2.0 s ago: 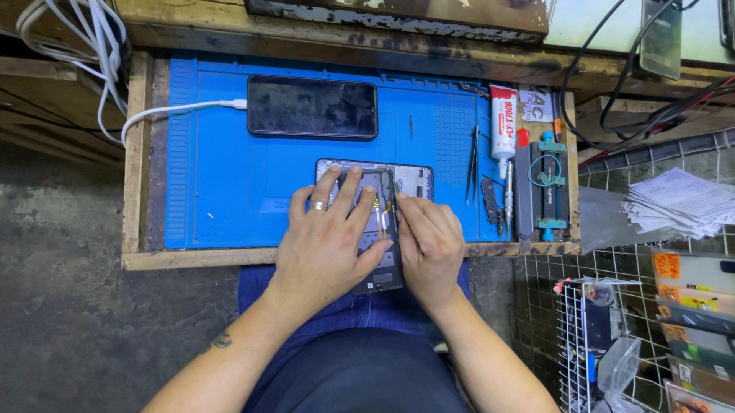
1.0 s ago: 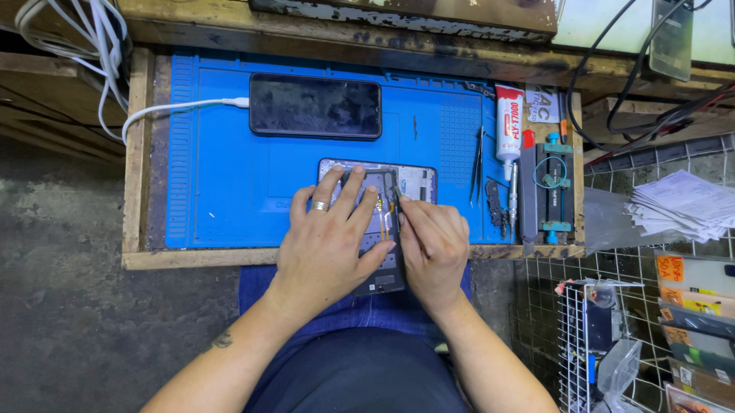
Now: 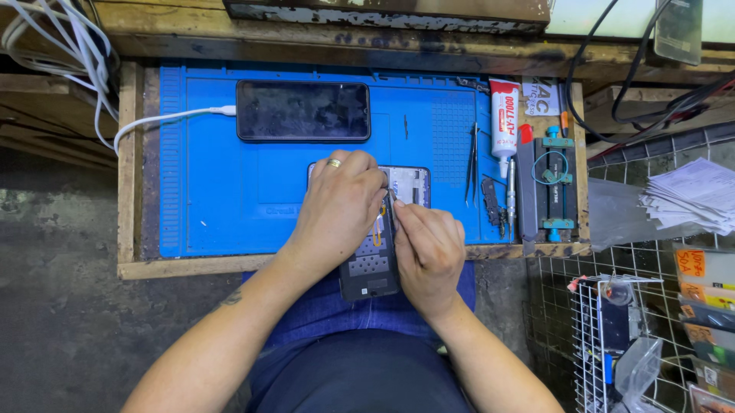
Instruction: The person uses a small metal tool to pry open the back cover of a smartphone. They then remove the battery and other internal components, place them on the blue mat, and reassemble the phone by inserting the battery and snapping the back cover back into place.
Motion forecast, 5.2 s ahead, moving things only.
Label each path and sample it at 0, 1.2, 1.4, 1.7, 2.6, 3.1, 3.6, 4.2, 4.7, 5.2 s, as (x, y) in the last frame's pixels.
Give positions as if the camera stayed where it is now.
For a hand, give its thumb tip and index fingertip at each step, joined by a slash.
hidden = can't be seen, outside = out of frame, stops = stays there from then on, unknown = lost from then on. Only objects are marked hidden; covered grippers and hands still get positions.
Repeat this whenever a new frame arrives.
craft knife with copper-colored handle: (396, 204) hidden hidden hidden hidden hidden (422, 222) (389, 204) (384, 208) (386, 200)
left hand: (383, 194)/(382, 189) (381, 191)/(374, 187) (379, 190)/(371, 185) (371, 180)/(363, 177) (361, 241)/(354, 203) (370, 241)/(359, 194) (370, 243)/(358, 197) stops
right hand: (400, 223)/(398, 203) (390, 233)/(392, 214) (389, 233)/(392, 213) (389, 235)/(392, 213) (387, 206)/(373, 184) (392, 203)/(384, 187) (408, 223)/(401, 205) (384, 191)/(381, 175) (376, 191)/(366, 175) (378, 189)/(370, 176)

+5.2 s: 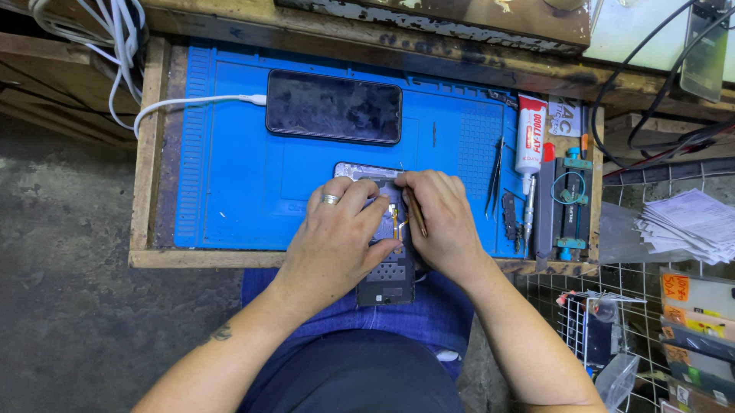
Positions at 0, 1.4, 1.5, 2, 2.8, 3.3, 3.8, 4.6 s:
blue phone back cover with black inside: (386, 242) (387, 244) (389, 243) (392, 241) (396, 242) (418, 262) (438, 285) (449, 274)
craft knife with copper-colored handle: (415, 208) (523, 265) (539, 287) (599, 309) (606, 309) (602, 328) (502, 275) (481, 273)
left hand: (394, 249)/(386, 203) (392, 244)/(386, 200) (370, 234)/(382, 199) (344, 238)/(338, 229) (375, 263)/(362, 207) (395, 288)/(400, 249) (416, 312)/(421, 277) (439, 298)/(454, 259)
right hand: (407, 196)/(401, 182) (506, 266)/(513, 245) (521, 286)/(525, 265) (587, 286)/(588, 281) (600, 290)/(601, 283) (593, 296)/(604, 290) (469, 263)/(481, 247) (456, 260)/(462, 253)

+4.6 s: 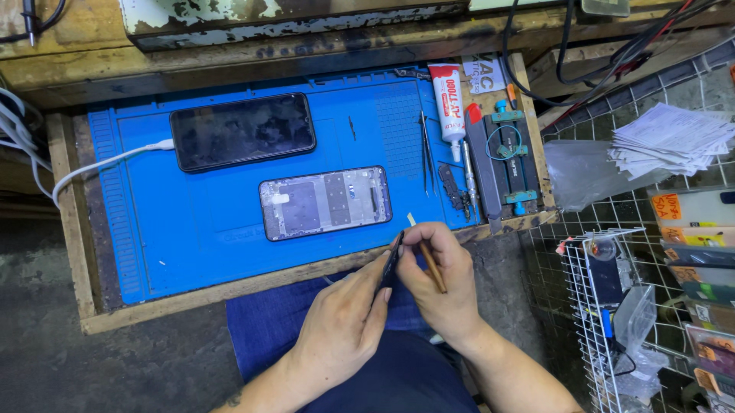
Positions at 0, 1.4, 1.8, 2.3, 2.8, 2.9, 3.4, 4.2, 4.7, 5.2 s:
blue phone back cover with black inside: (389, 268) (374, 282) (370, 287) (385, 270) (388, 271) (388, 271) (369, 278) (367, 287) stops
craft knife with copper-colored handle: (428, 256) (426, 248) (429, 254) (422, 257) (418, 263) (418, 264) (408, 267) (404, 262) (402, 290) (404, 287)
left hand: (386, 294)/(389, 252) (376, 282)/(381, 262) (371, 282)/(377, 270) (383, 295)/(385, 254) (382, 295)/(384, 256) (382, 294)/(383, 254) (374, 265)/(380, 238) (363, 257)/(373, 245) (358, 257)/(367, 235) (360, 257)/(370, 238)
right hand: (401, 249)/(404, 241) (403, 239)/(405, 230) (397, 248)/(404, 233) (400, 247)/(406, 237) (402, 252)/(410, 247) (401, 251)/(409, 248) (382, 249)/(399, 245) (384, 244)/(388, 236) (386, 275)/(391, 258) (382, 267)/(387, 258)

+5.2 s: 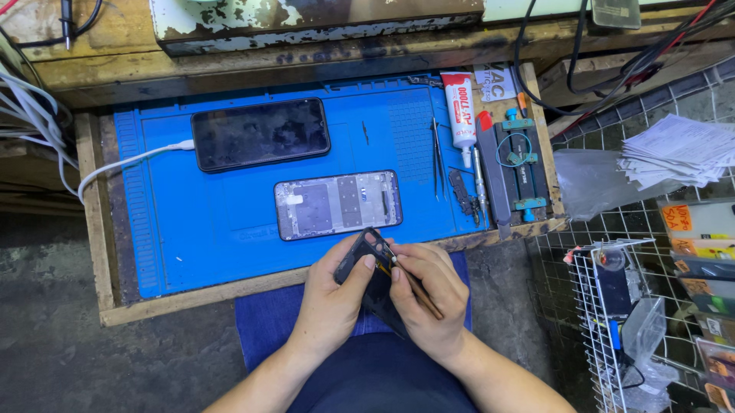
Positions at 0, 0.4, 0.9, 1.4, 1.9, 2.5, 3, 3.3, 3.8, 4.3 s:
craft knife with copper-colored handle: (416, 287) (409, 285) (408, 289) (408, 296) (395, 270) (393, 266) (404, 286) (403, 285) (425, 272) (420, 281)
right hand: (394, 267)/(400, 258) (389, 265)/(396, 255) (389, 265)/(396, 253) (396, 276)/(399, 263) (391, 269)/(393, 261) (391, 268)/(393, 256) (393, 270)/(395, 260) (392, 266)/(396, 256) (406, 253)/(409, 241) (398, 257)/(396, 244)

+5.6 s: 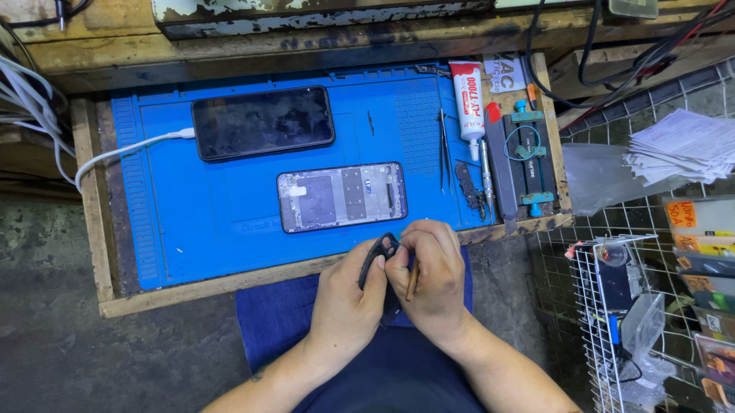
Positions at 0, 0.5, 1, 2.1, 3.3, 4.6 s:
blue phone back cover with black inside: (385, 281) (384, 283) (387, 286) (357, 299) (378, 243) (246, 179)
craft knife with copper-colored handle: (413, 273) (442, 267) (432, 265) (439, 264) (491, 226) (417, 130)
left hand: (380, 258)/(389, 240) (376, 258)/(383, 243) (382, 264)/(389, 247) (351, 248)/(349, 218) (306, 241)/(331, 215) (243, 227)/(205, 163)
right hand: (399, 247)/(405, 243) (412, 244)/(409, 239) (397, 251)/(398, 250) (408, 254)/(397, 235) (444, 210)/(429, 204) (385, 220)/(377, 180)

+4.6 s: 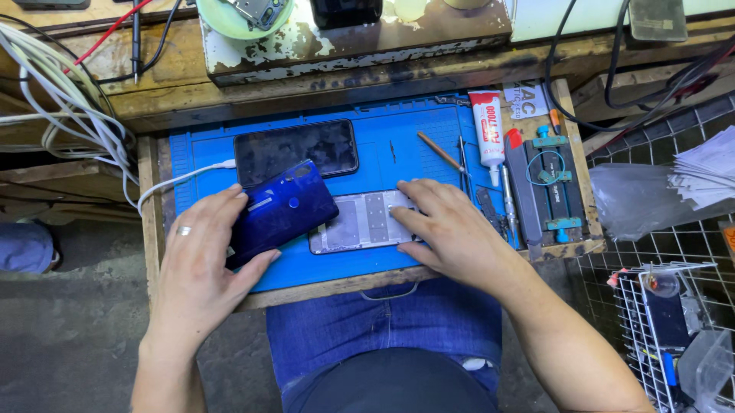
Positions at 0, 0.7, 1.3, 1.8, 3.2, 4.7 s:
blue phone back cover with black inside: (277, 211) (348, 241) (355, 236) (258, 221) (374, 208) (344, 228)
opened phone body with silver midframe: (367, 220) (378, 237) (382, 240) (401, 196) (389, 236) (389, 236)
left hand: (272, 254)/(242, 197) (333, 280)/(321, 219) (345, 273)/(337, 217) (283, 264)/(246, 213) (363, 248)/(358, 175) (354, 252)/(282, 206)
right hand: (405, 249)/(397, 211) (406, 198)/(394, 188) (415, 205)/(401, 191) (462, 218)/(460, 190) (356, 301)/(344, 264) (399, 255)/(395, 220)

